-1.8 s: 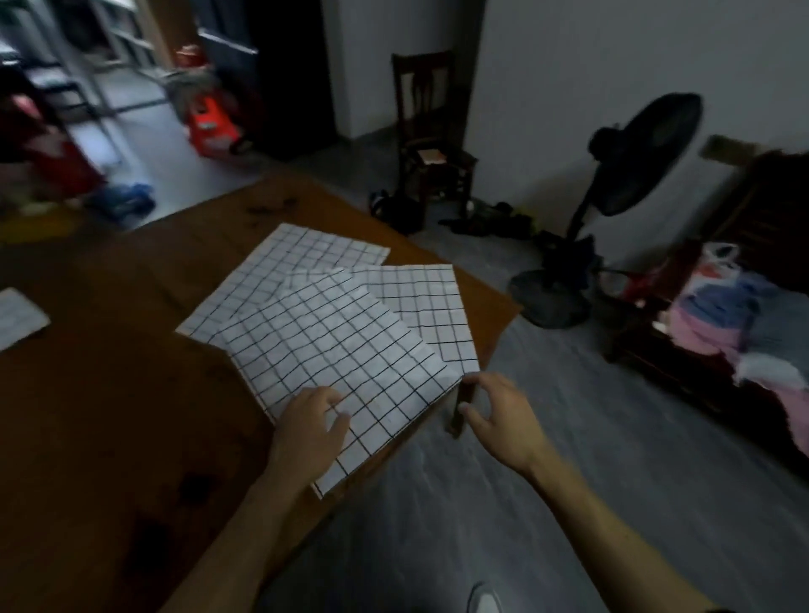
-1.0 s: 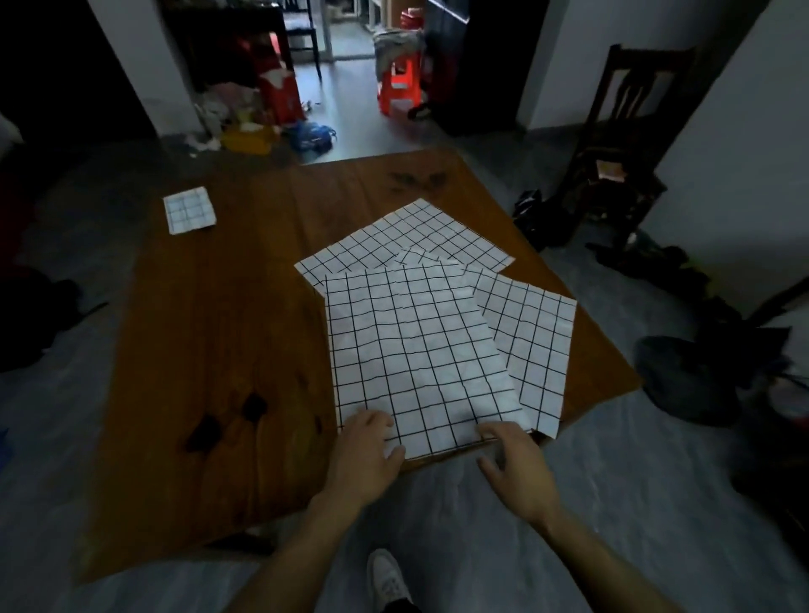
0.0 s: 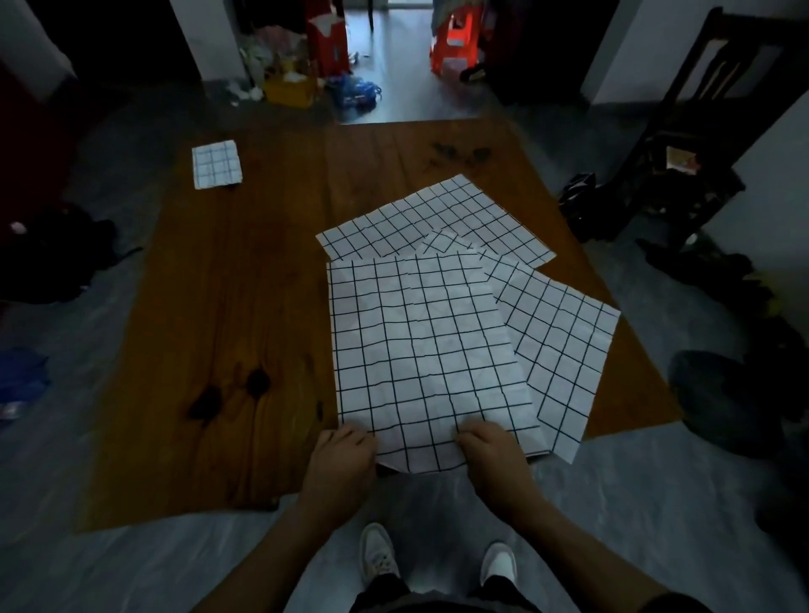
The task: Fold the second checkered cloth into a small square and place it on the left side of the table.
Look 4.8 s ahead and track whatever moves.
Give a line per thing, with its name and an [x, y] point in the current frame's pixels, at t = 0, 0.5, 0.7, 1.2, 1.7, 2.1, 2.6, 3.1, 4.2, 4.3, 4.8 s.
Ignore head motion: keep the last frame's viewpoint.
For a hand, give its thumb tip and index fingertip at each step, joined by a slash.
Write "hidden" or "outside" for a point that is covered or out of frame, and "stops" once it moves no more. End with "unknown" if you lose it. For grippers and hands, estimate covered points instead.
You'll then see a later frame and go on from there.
white checkered cloth: [427, 354] [432, 331] [438, 332] [426, 324] [402, 309] [406, 314] [406, 323] [403, 321] [398, 315] stops
left hand: [371, 465]/[373, 466] [366, 415]/[370, 399] [371, 416]/[377, 405] [344, 370]/[349, 361] [301, 279]/[301, 276] [321, 262]/[308, 243] [319, 313]/[301, 296] [333, 355]/[316, 331] [364, 385]/[376, 360] [367, 395]/[375, 364] [354, 387]/[359, 362]
right hand: [470, 455]/[457, 444] [523, 400]/[520, 401] [545, 376]/[546, 375] [532, 325]/[534, 325] [487, 258]/[487, 259] [482, 262]/[484, 264] [475, 301]/[488, 283] [461, 352]/[461, 337] [442, 381]/[433, 353] stops

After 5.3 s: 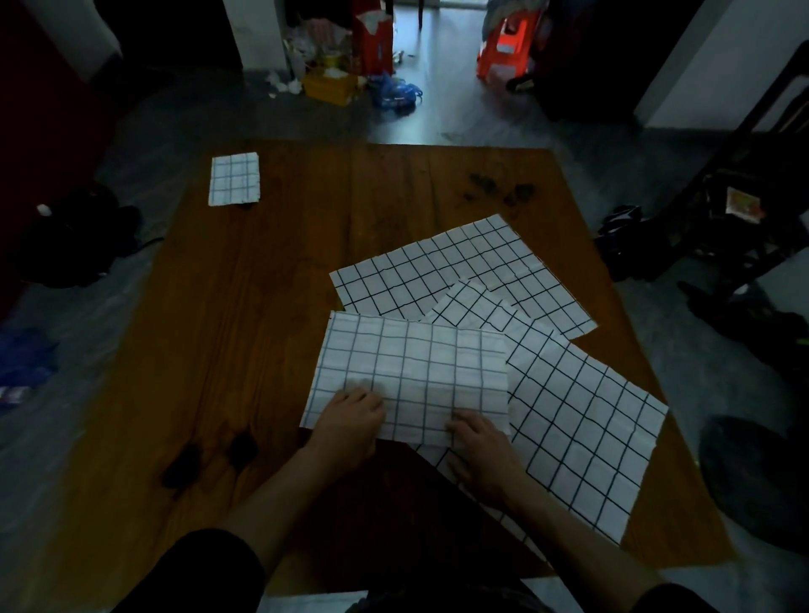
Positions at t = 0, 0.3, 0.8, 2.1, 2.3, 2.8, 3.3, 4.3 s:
white checkered cloth: [410, 377] [410, 378] [410, 383] [533, 476] [549, 486] [462, 503] [340, 528] [367, 502]
left hand: [369, 441]/[377, 420] [368, 457]/[376, 436] [392, 433]/[391, 420] [468, 421]/[469, 398] [479, 451]/[470, 444] [423, 464]/[421, 472] [302, 494]/[292, 493] [344, 480]/[341, 429]
right hand: [448, 457]/[446, 421] [448, 453]/[446, 417] [452, 452]/[451, 417] [602, 429]/[590, 429] [605, 443]/[608, 440] [535, 481]/[527, 466] [377, 484]/[383, 503] [387, 479]/[389, 430]

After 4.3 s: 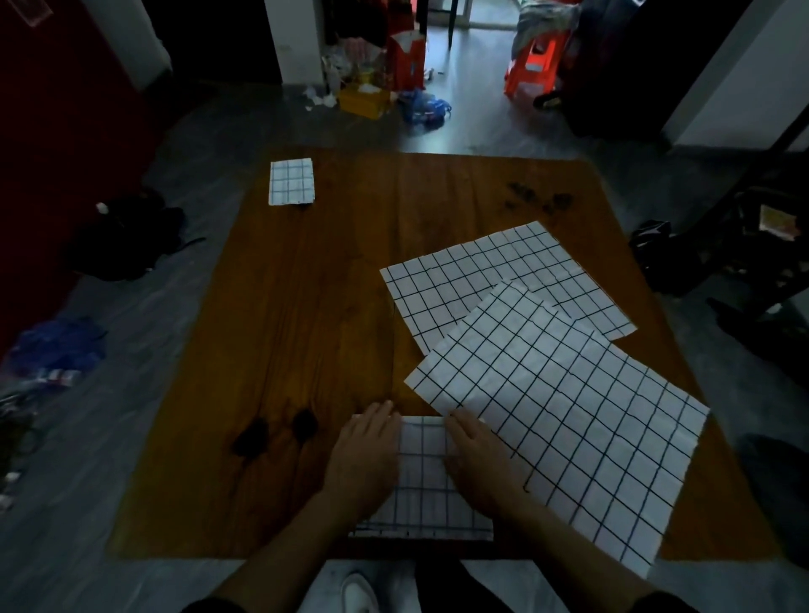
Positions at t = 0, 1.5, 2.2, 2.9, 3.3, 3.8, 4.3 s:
white checkered cloth: [423, 476] [423, 473] [393, 428] [397, 449] [395, 464] stops
left hand: [402, 455]/[399, 408] [395, 435]/[401, 396] [372, 398]/[368, 400] [362, 439]/[364, 409] [345, 438]/[349, 431] [352, 438]/[357, 422] [373, 486]/[384, 425]
right hand: [441, 457]/[443, 412] [461, 423]/[466, 424] [444, 416]/[445, 402] [430, 406]/[432, 409] [429, 425]/[428, 420] [410, 452]/[405, 417] [391, 485]/[388, 427]

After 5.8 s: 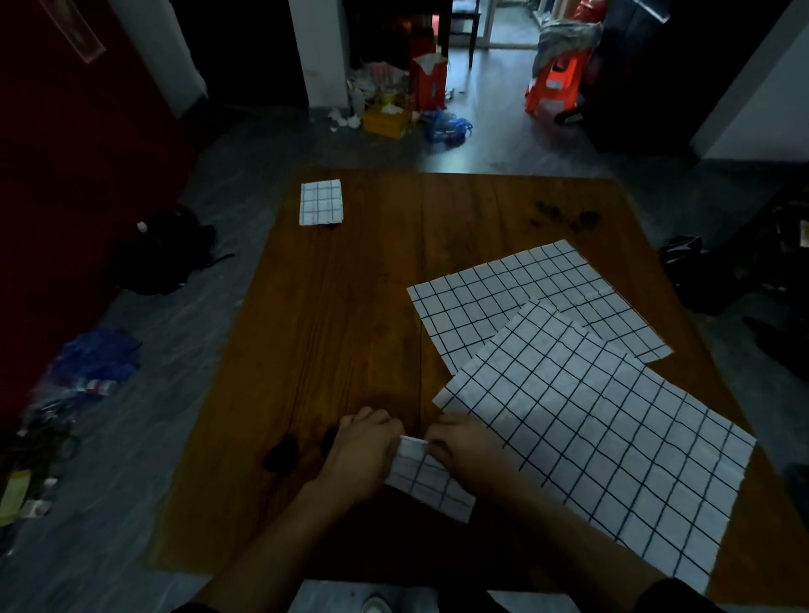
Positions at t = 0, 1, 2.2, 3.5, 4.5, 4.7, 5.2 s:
white checkered cloth: [423, 478] [406, 460] outside outside [183, 98] [217, 85] [263, 82]
left hand: [396, 438]/[403, 438] [344, 461]/[344, 461] outside outside [186, 86]/[183, 80] [211, 85]/[217, 87] [272, 79]/[267, 74]
right hand: [423, 441]/[429, 447] [462, 449]/[459, 450] outside [32, 202]/[17, 197] [198, 91]/[196, 89] [227, 75]/[228, 79] [275, 94]/[268, 87]

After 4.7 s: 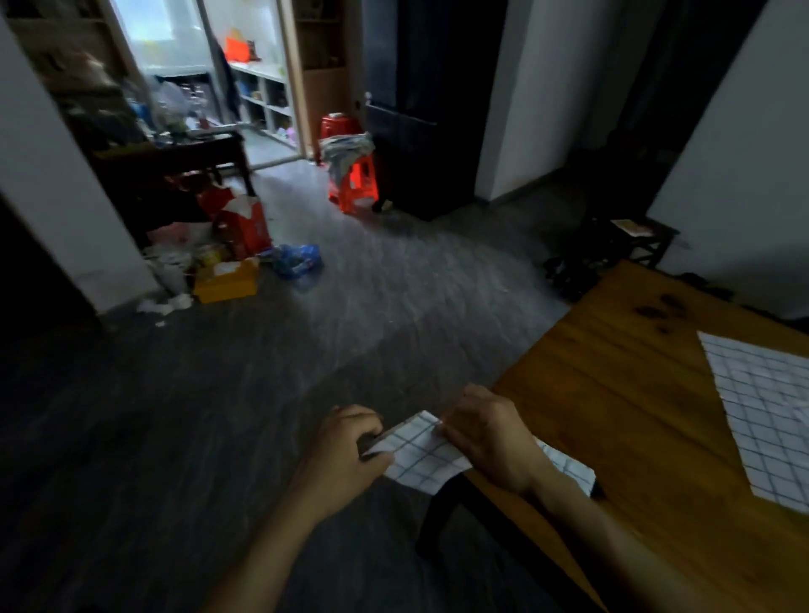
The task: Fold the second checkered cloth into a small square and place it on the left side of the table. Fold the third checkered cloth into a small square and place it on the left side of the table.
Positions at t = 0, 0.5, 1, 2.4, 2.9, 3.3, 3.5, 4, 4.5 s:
white checkered cloth: [421, 452] [469, 397] [553, 345] [575, 412] [566, 408] [574, 415] stops
left hand: [390, 457]/[376, 449] [445, 371]/[441, 369] [534, 329]/[540, 317] [575, 377]/[576, 375] [565, 363]/[569, 363] [557, 354]/[562, 352] [550, 352]/[554, 351] [560, 321]/[567, 313] [581, 365]/[594, 359]
right hand: [438, 425]/[441, 429] [504, 394]/[500, 392] [591, 348]/[591, 340] [621, 429]/[616, 433] [614, 430]/[606, 436] [619, 424]/[613, 431] [619, 414]/[616, 417] [633, 379]/[649, 371] [643, 455]/[671, 448]

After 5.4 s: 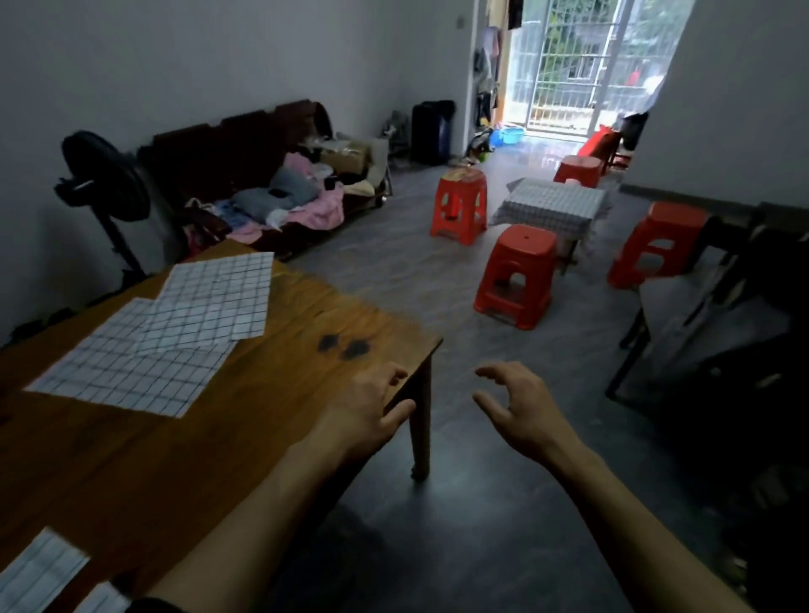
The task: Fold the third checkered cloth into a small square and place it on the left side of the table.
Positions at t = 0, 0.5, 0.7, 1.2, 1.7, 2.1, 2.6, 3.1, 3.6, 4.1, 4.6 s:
left hand: [414, 398]/[408, 367] [499, 315]/[491, 292] [509, 278]/[503, 260] [472, 243]/[465, 233] [477, 203]/[464, 198] [436, 190]/[423, 188] [343, 188]/[331, 191] [296, 203]/[283, 208] [276, 204]/[266, 220] [274, 241]/[263, 251] [266, 247]/[262, 250]
right hand: [474, 394]/[476, 373] [555, 315]/[559, 299] [558, 269]/[563, 256] [516, 236]/[518, 228] [505, 197]/[502, 189] [456, 178]/[451, 172] [360, 174]/[353, 171] [309, 191]/[299, 191] [273, 199]/[264, 202] [235, 219]/[221, 223] [250, 244]/[235, 255]

